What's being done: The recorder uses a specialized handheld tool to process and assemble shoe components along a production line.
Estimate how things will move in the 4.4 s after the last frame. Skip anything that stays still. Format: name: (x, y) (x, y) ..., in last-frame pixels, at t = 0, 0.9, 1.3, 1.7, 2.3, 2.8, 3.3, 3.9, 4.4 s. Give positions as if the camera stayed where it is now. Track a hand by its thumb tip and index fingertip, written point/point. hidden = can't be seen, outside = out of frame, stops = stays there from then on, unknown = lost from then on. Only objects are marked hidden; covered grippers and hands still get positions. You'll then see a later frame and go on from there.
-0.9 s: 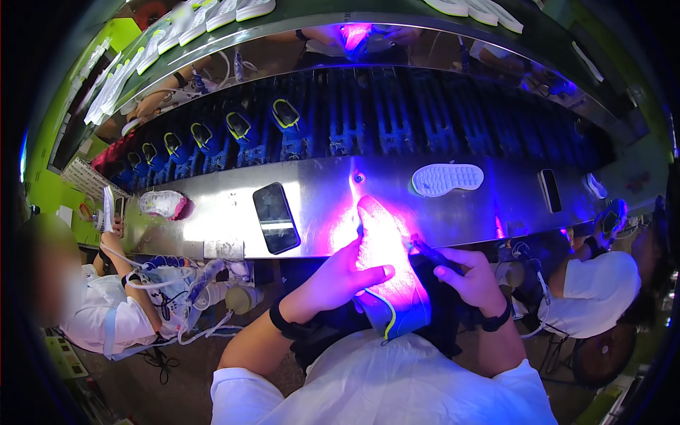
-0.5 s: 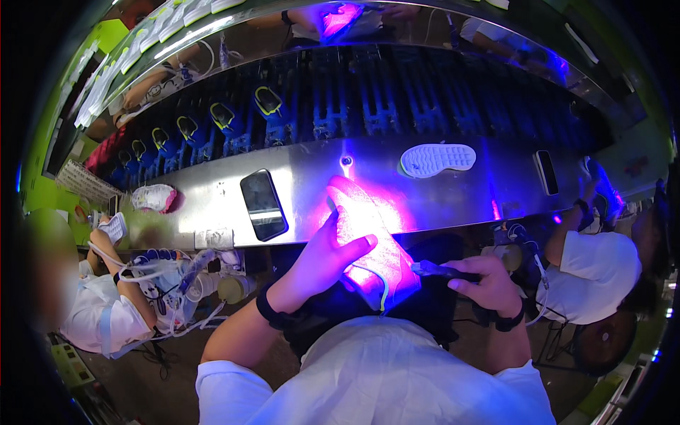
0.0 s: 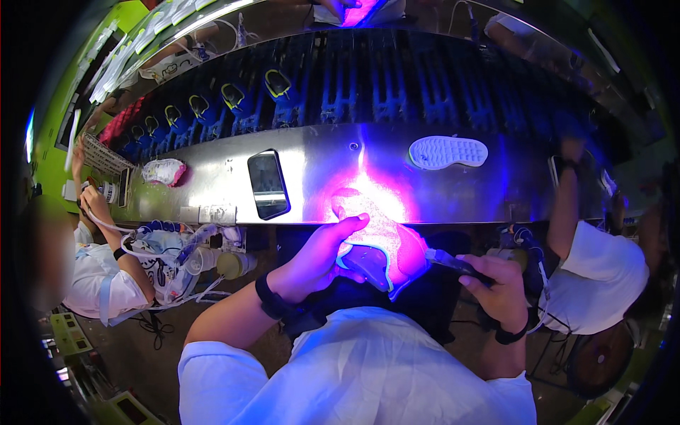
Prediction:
blue shoe upper with yellow-green collar: (375, 242) (356, 235) (364, 248) (396, 206) (431, 209) (401, 213) (387, 219) (416, 210) (448, 217)
black glue brush with hose: (459, 266) (420, 225) (442, 250) (448, 226) (487, 185) (461, 215) (454, 167) (491, 239) (494, 244)
left hand: (363, 218)/(377, 228) (351, 221)/(397, 243) (359, 221)/(409, 239) (383, 217)/(389, 171) (416, 262)/(420, 185) (390, 241)/(378, 181) (350, 221)/(379, 194) (386, 211)/(401, 188) (422, 210)/(428, 191)
right hand: (461, 281)/(459, 256) (439, 241)/(435, 213) (443, 261)/(441, 236) (437, 240)/(442, 217) (471, 213)/(475, 182) (452, 238)/(454, 211) (449, 199)/(455, 173) (467, 268)/(474, 232) (473, 271)/(479, 236)

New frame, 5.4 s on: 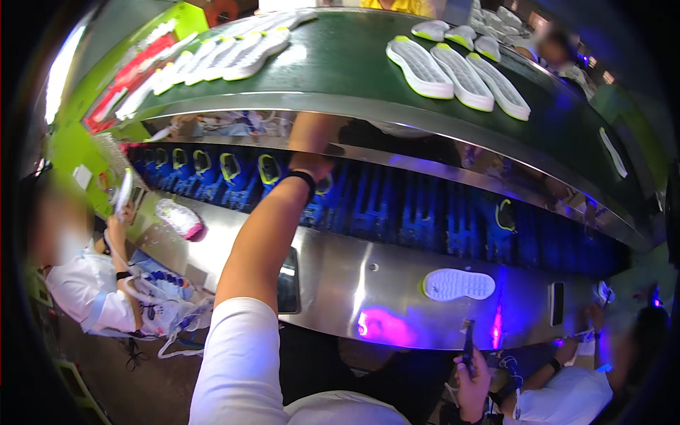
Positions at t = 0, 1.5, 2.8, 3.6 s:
blue shoe upper with yellow-green collar: (320, 189) (307, 196) stops
black glue brush with hose: (467, 345) (476, 314) stops
left hand: (332, 162)/(322, 147) (398, 380)/(390, 389) (431, 368)/(433, 344) (403, 350)/(445, 382)
right hand: (460, 365)/(472, 345) (412, 364)/(394, 353) (433, 352)/(411, 343) (458, 384)/(400, 367)

